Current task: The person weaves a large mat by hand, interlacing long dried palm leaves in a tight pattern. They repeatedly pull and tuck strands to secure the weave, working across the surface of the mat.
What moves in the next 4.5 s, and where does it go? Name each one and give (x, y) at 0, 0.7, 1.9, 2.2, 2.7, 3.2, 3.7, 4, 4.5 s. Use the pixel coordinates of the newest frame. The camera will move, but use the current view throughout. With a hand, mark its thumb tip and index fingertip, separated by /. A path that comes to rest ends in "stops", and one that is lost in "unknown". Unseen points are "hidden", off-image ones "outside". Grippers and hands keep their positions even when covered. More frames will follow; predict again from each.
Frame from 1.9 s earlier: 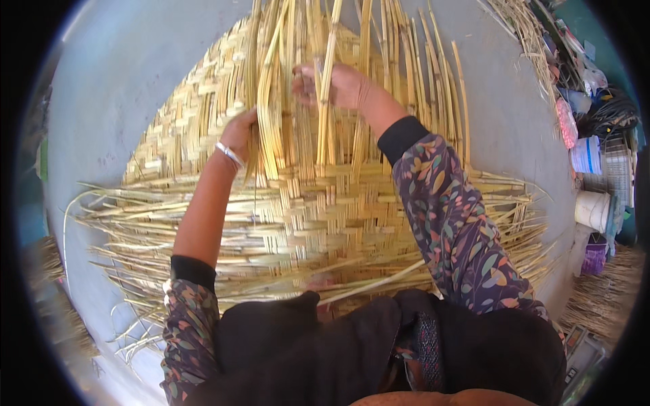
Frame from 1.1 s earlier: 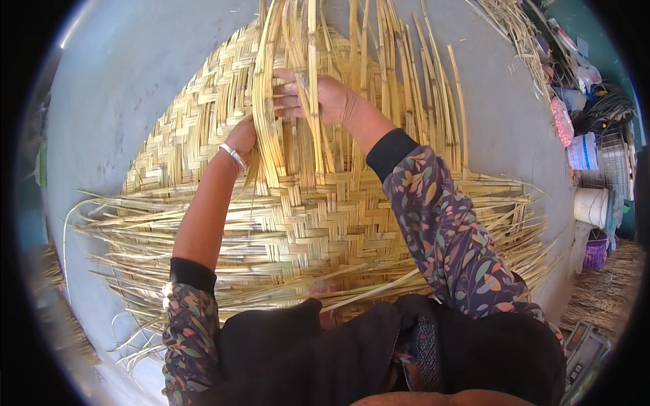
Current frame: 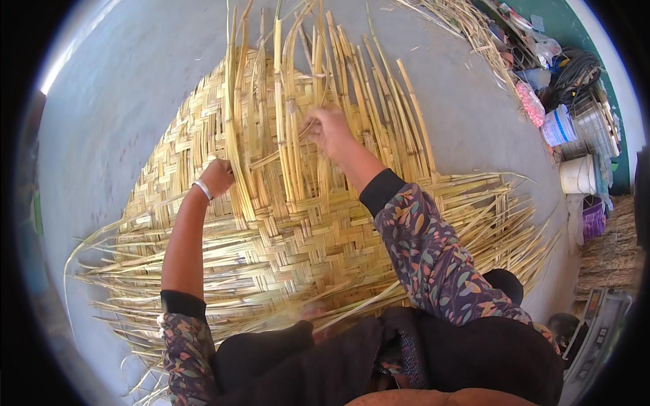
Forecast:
wide flattened reed strip: (276, 153) (332, 145) (349, 162) (318, 172) (334, 180) (346, 177) (351, 169) (331, 158) (310, 152)
left hand: (234, 176)/(234, 179) (227, 178)/(226, 177) (207, 195)/(204, 195) (233, 190)/(223, 191) (238, 199)/(228, 201) (261, 184)/(258, 174) (334, 183)/(320, 179) (327, 176)/(313, 180) (319, 173)/(307, 183)
right hand: (311, 108)/(316, 101) (350, 138)/(344, 136) (347, 159)/(344, 155) (355, 160)/(354, 158) (356, 170)/(357, 170) (364, 169)/(358, 171) (379, 146)/(358, 158) (341, 132)/(344, 140) (337, 147)/(346, 152)

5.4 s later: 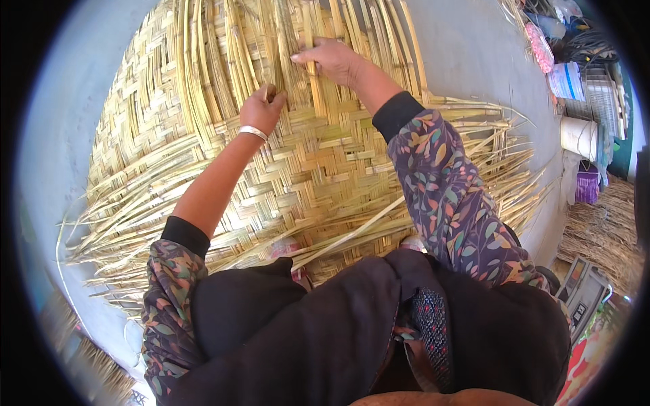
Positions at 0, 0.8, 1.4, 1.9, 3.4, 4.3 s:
wide flattened reed strip: (270, 77) (339, 92) (343, 93) (390, 89) (340, 56) (342, 64)
left hand: (284, 94)/(275, 95) (277, 101)/(275, 91) (268, 113)/(270, 105) (351, 100)/(336, 89) (340, 81)/(325, 88) (338, 86)/(327, 91)
right hand: (293, 56)/(292, 49) (352, 87)/(351, 82) (367, 86)/(365, 80) (433, 81)/(424, 94) (369, 50)/(377, 46) (377, 38)/(372, 32)

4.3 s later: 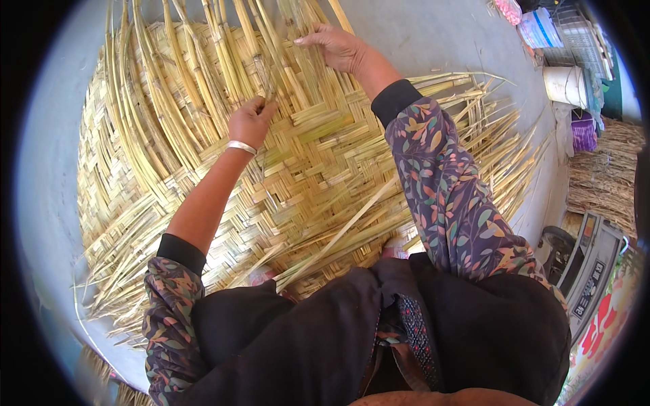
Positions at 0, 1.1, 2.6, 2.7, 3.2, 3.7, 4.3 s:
wide flattened reed strip: (272, 79) (342, 75) (343, 50) (340, 43) (326, 57) (327, 61) (344, 58)
left hand: (273, 104)/(266, 112) (274, 108)/(270, 108) (345, 70)/(333, 74) (342, 69)/(331, 73) (337, 71)/(326, 72) (333, 74)/(325, 71) (341, 78)/(335, 68)
right hand: (297, 41)/(293, 35) (361, 61)/(360, 55) (349, 60)/(354, 54) (341, 64)/(346, 56) (344, 61)/(343, 52) stops

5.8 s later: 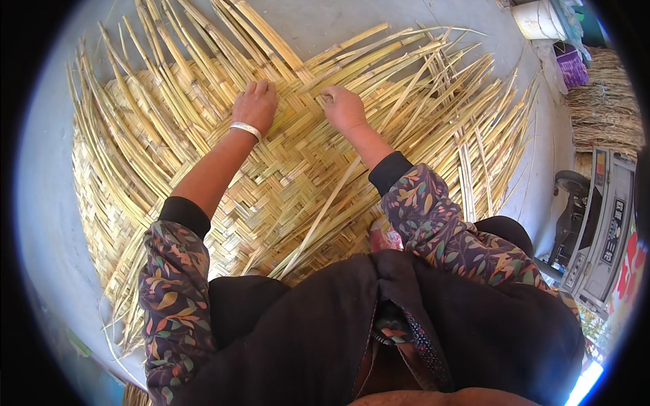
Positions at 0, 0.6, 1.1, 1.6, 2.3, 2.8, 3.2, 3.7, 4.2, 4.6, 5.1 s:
long thin reed strip: hidden hidden hidden (116, 306) (113, 309) (124, 359) (139, 400) hidden hidden hidden (99, 326)
left hand: (275, 99)/(272, 85) (293, 89)/(297, 71) (250, 129)/(249, 111) (126, 253)/(128, 256) (112, 292)/(115, 288) (126, 383)/(122, 377) outside unknown
right hand: (330, 98)/(325, 93) (329, 103)/(321, 96) (328, 110)/(325, 104) (335, 106)/(333, 97) (336, 97)/(334, 82) (269, 111)/(266, 98) (199, 134)/(197, 122) unknown

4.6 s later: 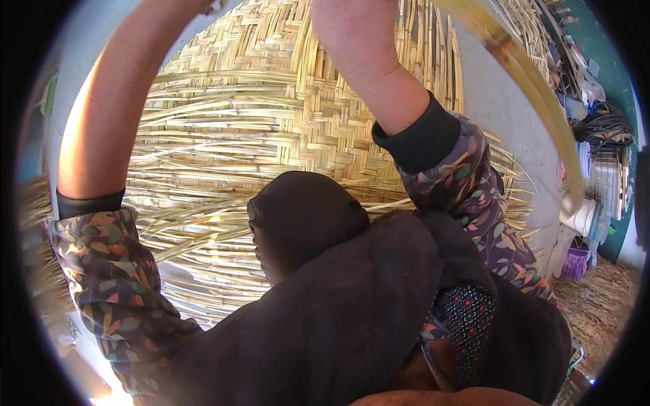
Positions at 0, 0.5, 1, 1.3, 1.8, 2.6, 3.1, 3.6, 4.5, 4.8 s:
long thin reed strip: (493, 36) (372, 50) (304, 73) (366, 107) (329, 89) (409, 89) (383, 65) (370, 51) (379, 92) (377, 90)
left hand: outside outside outside (354, 90)/(341, 105) (256, 87)/(254, 87) (298, 45)/(298, 41) (317, 45)/(304, 39) (324, 43)/(308, 42) outside/(337, 10) (358, 12)/(364, 22)
right hand: outside outside (248, 79)/(238, 88) (248, 126)/(252, 141) (377, 94)/(380, 97) (410, 84)/(407, 82) (381, 65)/(380, 65) (365, 52)/(367, 48) (378, 39)/(371, 37) (378, 45)/(371, 42)

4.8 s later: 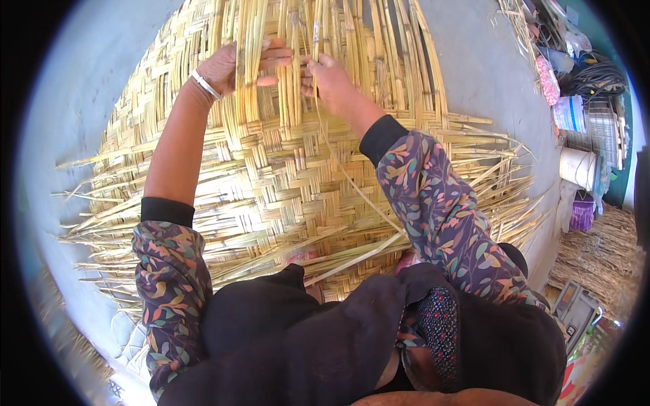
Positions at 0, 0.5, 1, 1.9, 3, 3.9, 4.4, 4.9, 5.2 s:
long thin reed strip: (322, 122) (324, 120) (275, 69) (264, 102) (273, 101) (269, 119) (271, 120) (302, 112) (310, 111)
left hand: (263, 37)/(282, 42) (273, 44)/(281, 51) (202, 52)/(203, 51) (197, 109)/(197, 111) (195, 109)/(187, 108) (228, 123)/(218, 125) (229, 128)/(218, 136) (259, 139)/(263, 112) (257, 138)/(266, 116)
right hand: (311, 62)/(303, 61) (298, 68)/(293, 63) (302, 79)/(301, 78) (312, 90)/(316, 88) (306, 93)/(314, 92) (285, 124)/(273, 118) (286, 132)/(272, 121) (309, 142)/(309, 122) (383, 98)/(381, 99)

